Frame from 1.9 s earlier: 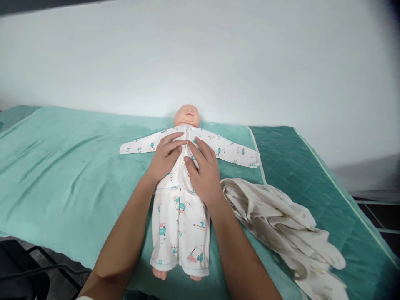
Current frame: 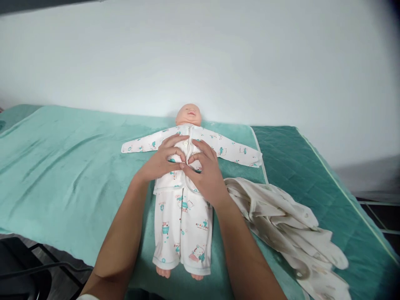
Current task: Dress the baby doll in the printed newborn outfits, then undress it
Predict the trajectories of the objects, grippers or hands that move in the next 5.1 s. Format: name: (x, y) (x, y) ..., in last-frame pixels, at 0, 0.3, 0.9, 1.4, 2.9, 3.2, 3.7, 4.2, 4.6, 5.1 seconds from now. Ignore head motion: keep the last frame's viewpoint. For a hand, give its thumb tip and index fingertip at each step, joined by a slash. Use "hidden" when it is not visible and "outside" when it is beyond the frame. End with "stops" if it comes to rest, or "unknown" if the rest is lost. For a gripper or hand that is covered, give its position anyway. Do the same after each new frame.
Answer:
baby doll: (186, 171) (186, 171) (186, 171) (186, 171) (186, 171) (186, 171) (186, 171) (185, 160) (187, 162) (196, 162)
printed white baby shirt: (187, 156) (204, 150) (215, 151) (211, 152) (218, 165) (219, 167) (219, 167) (155, 159) (156, 163) (162, 165)
left hand: (189, 166)/(186, 165) (154, 138)/(153, 141) (163, 140)/(167, 132) (152, 138)/(160, 131) (160, 143)/(169, 129) (158, 143)/(164, 130) (156, 145)/(163, 132) (153, 141)/(158, 126) (151, 137)/(154, 131) (148, 140)/(157, 135)
right hand: (182, 165)/(188, 166) (226, 151)/(221, 152) (229, 154)/(231, 154) (209, 140)/(205, 131) (213, 143)/(209, 135) (213, 143)/(208, 136) (215, 144)/(210, 134) (166, 136)/(165, 136) (158, 141)/(158, 140) (168, 134)/(171, 131)

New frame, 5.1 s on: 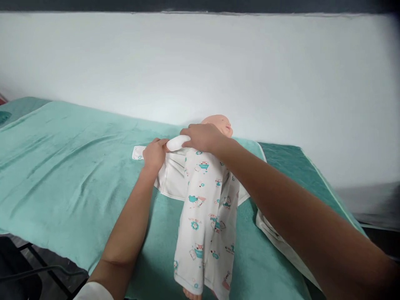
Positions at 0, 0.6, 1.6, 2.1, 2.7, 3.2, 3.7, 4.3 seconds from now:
baby doll: (209, 173) (208, 175) (202, 172) (199, 176) (193, 171) (191, 167) (185, 166) (179, 166)
printed white baby shirt: (173, 173) (173, 175) (233, 182) (232, 178) (229, 176) (229, 178) (226, 175) (224, 172)
left hand: (161, 147)/(170, 142) (162, 149)/(166, 145) (170, 153)/(176, 140) (228, 156)/(227, 154) (230, 158)/(229, 154) (230, 159)/(231, 157) (221, 150)/(226, 144) (210, 143)/(215, 138)
right hand: (184, 144)/(186, 140) (178, 147)/(179, 144) (232, 155)/(229, 146) (234, 154)/(233, 151) (242, 155)/(238, 153) (244, 154)/(238, 152) (250, 155)/(244, 151) (250, 154)/(248, 149)

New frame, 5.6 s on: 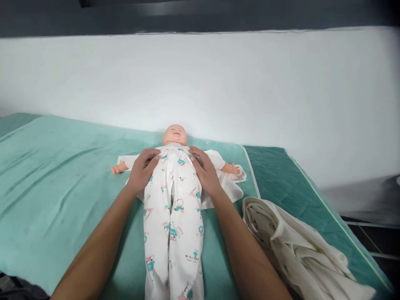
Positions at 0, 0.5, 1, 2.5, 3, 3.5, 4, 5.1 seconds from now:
printed white baby pants: (173, 221) (169, 221) (169, 227) (169, 241) (171, 237) (171, 223) (170, 228) (168, 239)
left hand: (159, 154)/(161, 152) (162, 162)/(160, 155) (163, 166)/(159, 167) (151, 191)/(149, 197) (151, 184)/(152, 184) (154, 175)/(155, 175) (153, 197)/(151, 202) (151, 214)/(145, 226)

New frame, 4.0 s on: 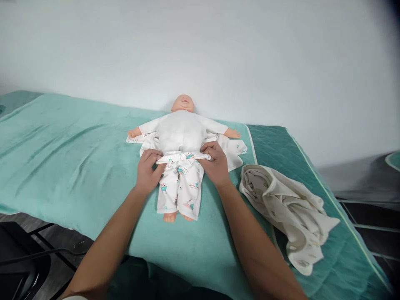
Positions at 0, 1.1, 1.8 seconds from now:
printed white baby pants: (180, 182) (179, 189) (177, 195)
left hand: (163, 161)/(162, 165) (163, 174)/(157, 184) (161, 179)/(156, 188)
right hand: (197, 156)/(203, 161) (194, 171)/(204, 177) (177, 225)/(194, 193)

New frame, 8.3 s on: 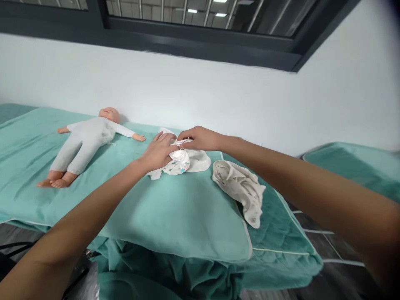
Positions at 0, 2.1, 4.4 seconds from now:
printed white baby shirt: (191, 154) (150, 168) hidden
printed white baby pants: (175, 163) (146, 157) hidden
left hand: (173, 155)/(180, 152) (150, 166)/(133, 147) unknown
right hand: (182, 146)/(177, 145) (149, 157)/(139, 155) (205, 209)/(205, 193)

